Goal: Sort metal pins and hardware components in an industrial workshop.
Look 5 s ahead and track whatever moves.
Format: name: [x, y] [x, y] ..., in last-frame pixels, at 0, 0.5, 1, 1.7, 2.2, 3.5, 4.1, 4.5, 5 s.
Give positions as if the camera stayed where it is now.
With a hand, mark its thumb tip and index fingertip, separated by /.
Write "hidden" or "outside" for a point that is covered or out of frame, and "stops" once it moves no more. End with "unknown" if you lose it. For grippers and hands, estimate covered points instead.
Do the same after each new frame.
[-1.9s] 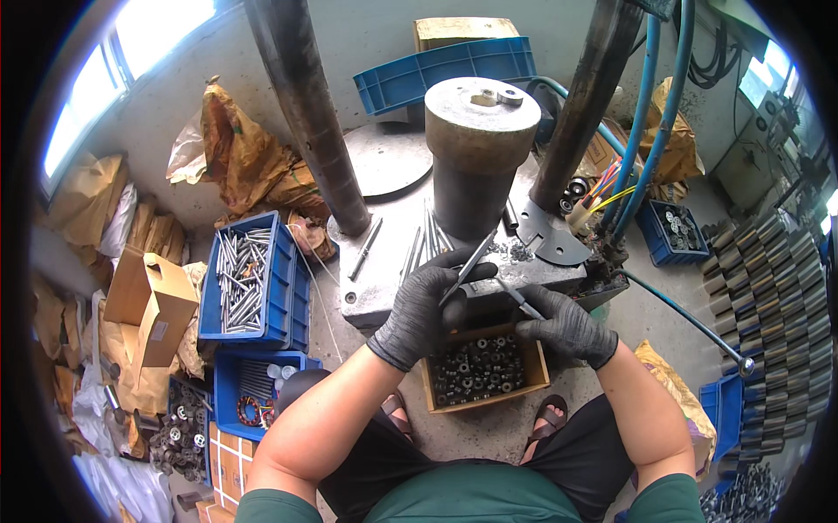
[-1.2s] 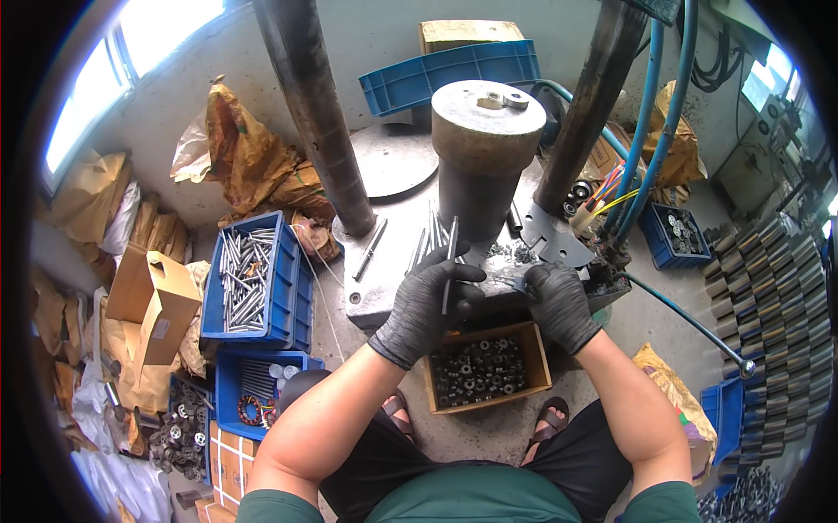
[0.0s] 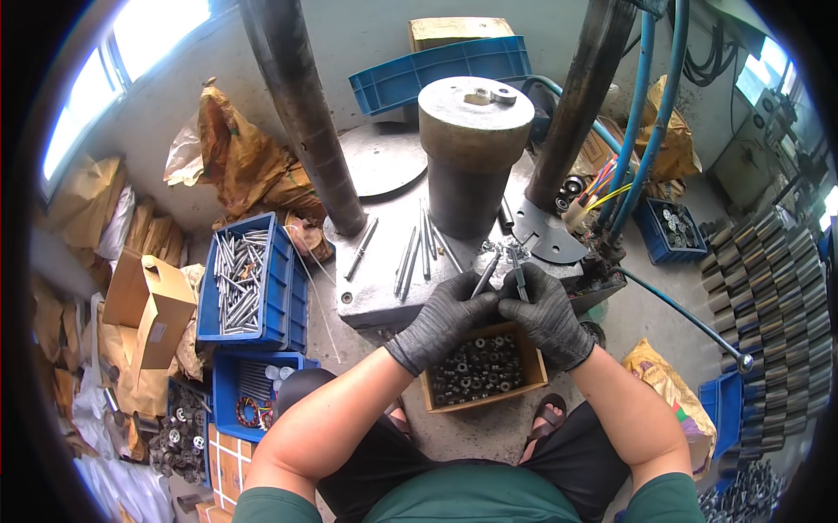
metal pliers: [520, 281] [511, 291] [502, 293] [532, 285] [518, 311] [521, 300] [521, 286] [493, 293] [493, 297]
steel pin: [483, 280] [437, 263] [440, 261] [477, 280] [491, 297] [439, 263] [375, 231] [361, 250] [361, 250]
left hand: [499, 297]/[496, 292] [462, 279]/[462, 277] [463, 277]/[460, 278] [468, 289]/[476, 263] [480, 295]/[491, 281] [436, 286]/[445, 251] [371, 252]/[374, 241] [396, 260]/[393, 243] [385, 263]/[380, 234]
right hand: [503, 305]/[506, 291] [534, 311]/[517, 268] [530, 303]/[508, 275] [539, 304]/[532, 277] [527, 330]/[512, 301] [515, 334]/[503, 309] [530, 299]/[524, 284] [510, 299]/[503, 279] [507, 299]/[508, 291]

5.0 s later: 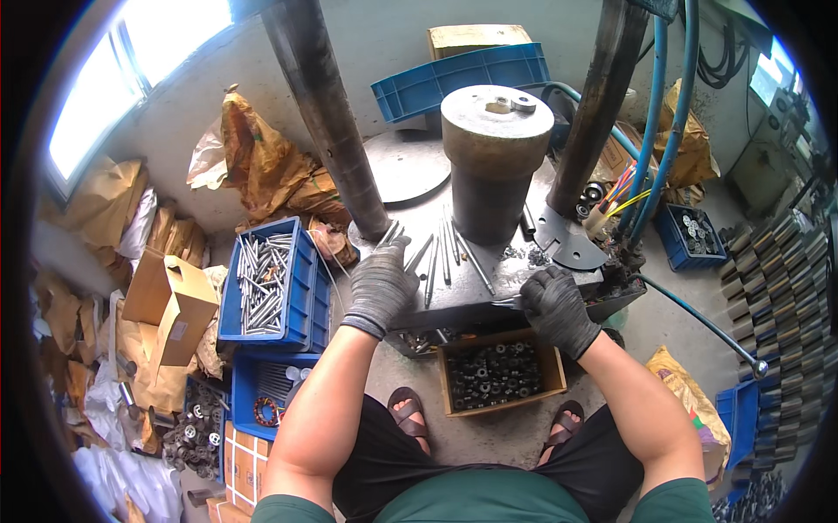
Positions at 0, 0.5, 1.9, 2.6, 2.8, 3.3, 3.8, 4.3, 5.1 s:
metal pliers: [515, 302] [564, 267] [557, 270] [523, 295] [523, 295] [540, 287] [557, 288] [535, 313] [528, 313]
steel pin: [418, 254] [406, 238] [461, 258] [461, 258] [462, 258] [482, 256] [499, 279] [510, 292] [508, 283]
left hand: [409, 268]/[404, 239] [419, 251]/[411, 236] [482, 289]/[487, 287] [480, 283]/[481, 286] [479, 283]/[479, 286] [486, 275]/[492, 270] [485, 292]/[490, 275] [492, 293]/[506, 279] [487, 298]/[509, 273]
right hand: [529, 304]/[529, 296] [541, 281]/[549, 272] [552, 275]/[557, 264] [554, 314]/[531, 281] [553, 314]/[527, 282] [554, 299]/[541, 274] [564, 306]/[555, 279] [540, 335]/[526, 302] [532, 336]/[521, 305]

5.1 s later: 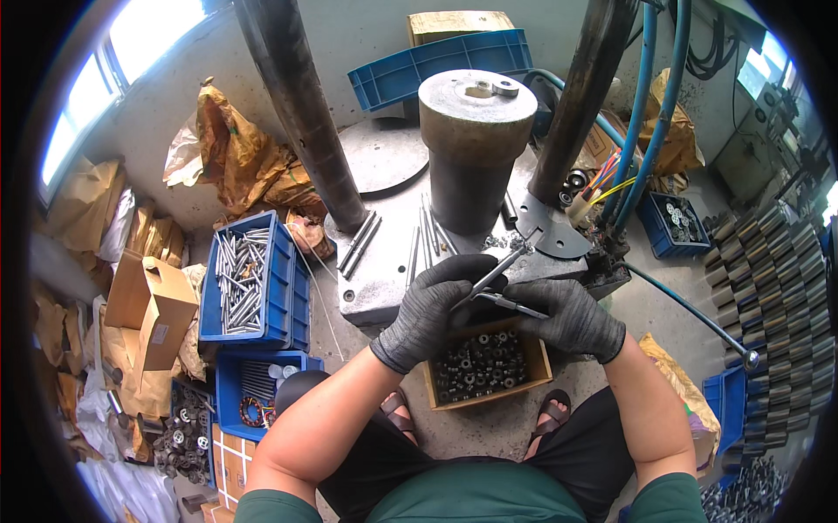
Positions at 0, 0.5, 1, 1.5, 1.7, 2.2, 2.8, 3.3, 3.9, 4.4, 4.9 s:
metal pliers: [512, 305] [514, 302] [508, 304] [512, 297] [523, 282] [511, 289] [534, 267] [519, 278] [503, 287] [521, 283] [530, 288]
steel pin: [491, 276] [486, 275] [483, 273] [459, 250] [445, 252] [436, 262] [484, 280] [447, 262] [439, 259] [457, 257] [473, 278]
left hand: [468, 290]/[491, 263] [471, 279]/[488, 258] [464, 276]/[492, 260] [453, 278]/[468, 239] [445, 268]/[462, 247] [447, 260]/[452, 243] [499, 298]/[496, 292] [471, 279]/[475, 286] [460, 271]/[462, 273] [466, 267]/[473, 264] [463, 283]/[472, 260]
right hand: [516, 328]/[504, 296] [521, 319]/[507, 289] [510, 330]/[495, 284] [529, 306]/[524, 292] [533, 286]/[532, 271] [521, 293]/[523, 283] [508, 294]/[510, 277] [513, 311]/[506, 272] [537, 300]/[512, 272] [535, 294]/[522, 269] [535, 300]/[528, 277]

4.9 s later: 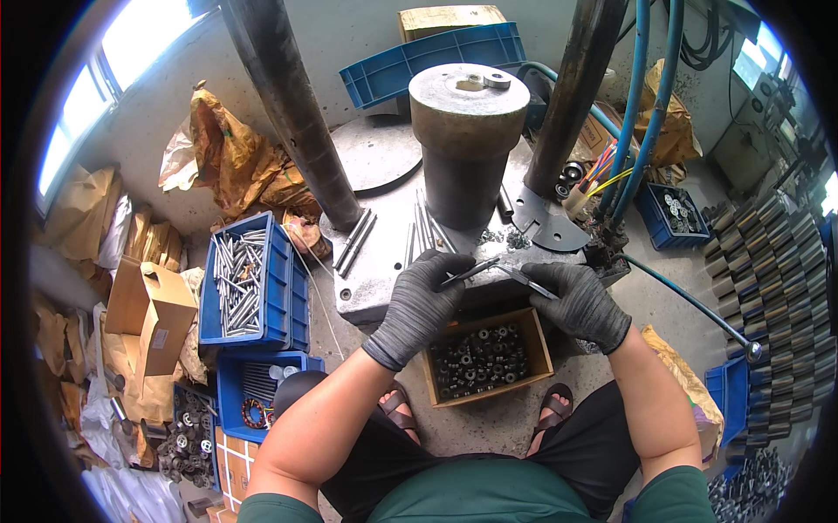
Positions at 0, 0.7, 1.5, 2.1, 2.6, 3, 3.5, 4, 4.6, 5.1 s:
metal pliers: [528, 282] [510, 306] [522, 282] [555, 258] [510, 274] [478, 277] [491, 288] [541, 234] [536, 251] [531, 263]
steel pin: [469, 273] [480, 288] [459, 256] [377, 225] [362, 241] stops
steel pin: [409, 247] [409, 247] [409, 247] [409, 247] [409, 247] [391, 237] [370, 222] [385, 217] [482, 250] [495, 250]
left hand: [459, 279]/[467, 255] [467, 293]/[484, 275] [454, 280]/[464, 252] [368, 251]/[373, 242] [392, 263]/[390, 240] [394, 274]/[387, 239] [381, 227]/[371, 202] [411, 241]/[404, 233] [501, 281]/[497, 266] [491, 279]/[490, 268]
right hand: [533, 294]/[525, 271] [521, 325]/[506, 294] [521, 319]/[505, 288] [542, 280]/[538, 262] [518, 287]/[510, 268] [502, 285]/[485, 264] [504, 287]/[505, 279] [520, 247]/[527, 242] [509, 265]/[515, 254] [507, 275]/[510, 265]

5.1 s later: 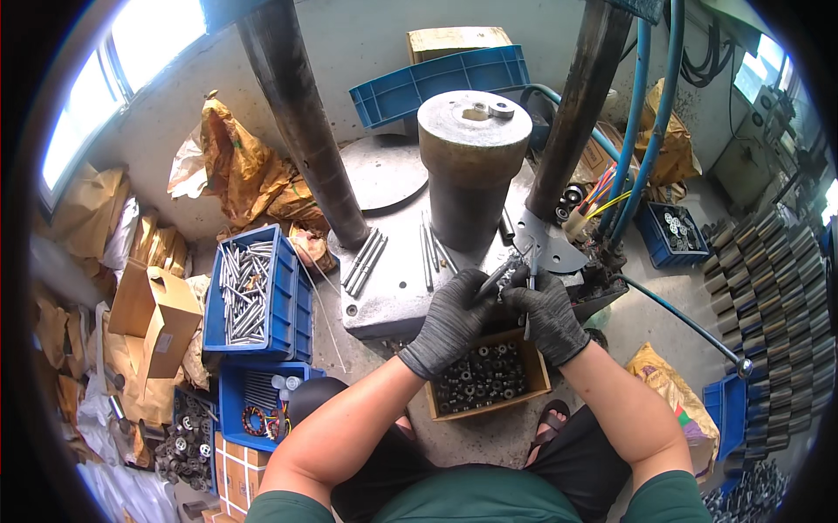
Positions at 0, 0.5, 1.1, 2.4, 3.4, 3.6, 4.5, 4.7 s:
metal pliers: [530, 284] [529, 263] [523, 270] [509, 299] [517, 315] [509, 319] [517, 316] [528, 301]
steel pin: [495, 277] [447, 261] [432, 260] [466, 267] [518, 297] [512, 298] [467, 277] [460, 263]
left hand: [492, 299]/[491, 289] [471, 277]/[472, 277] [455, 275]/[466, 282] [463, 287]/[468, 287] [467, 298]/[481, 281] [463, 303]/[482, 282] [440, 283]/[460, 255] [440, 287]/[455, 254]
right hand: [508, 295]/[510, 286] [530, 274]/[535, 266] [531, 311]/[531, 257] [536, 316]/[515, 291] [531, 338]/[508, 306] [522, 344]/[502, 313] [511, 340]/[506, 319] [537, 312]/[532, 300]

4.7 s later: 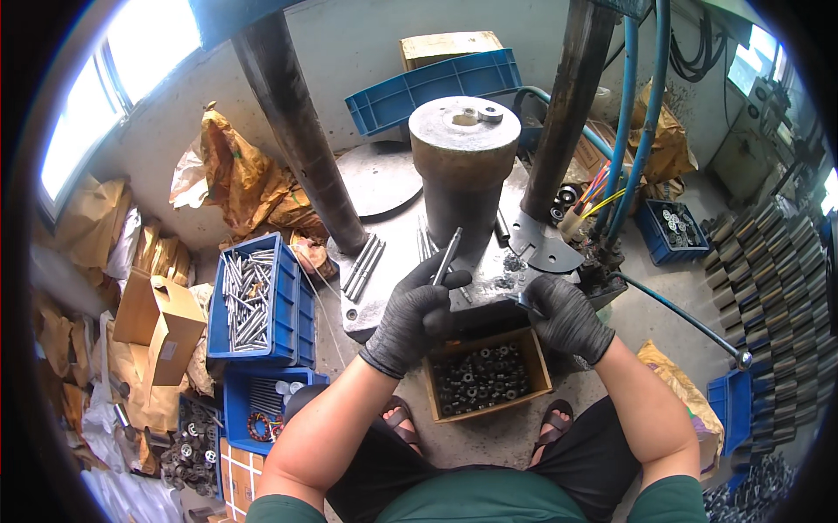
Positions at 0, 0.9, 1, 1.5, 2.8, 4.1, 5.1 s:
metal pliers: [525, 301] [539, 273] [541, 272] [536, 281] [499, 302] [536, 295] [517, 325]
steel pin: [445, 263] [430, 277] [438, 281] [477, 290] [434, 270] [474, 291] [481, 315]
left hand: [437, 289]/[451, 257] [441, 285]/[446, 266] [449, 290]/[455, 268] [493, 311]/[493, 301] [454, 290]/[459, 296] [460, 305]/[470, 284] [473, 318]/[489, 299]
right hand: [535, 312]/[529, 300] [544, 298]/[544, 288] [544, 294]/[544, 284] [512, 308]/[511, 280] [531, 322]/[508, 291] [546, 317]/[538, 287] [531, 338]/[516, 316]

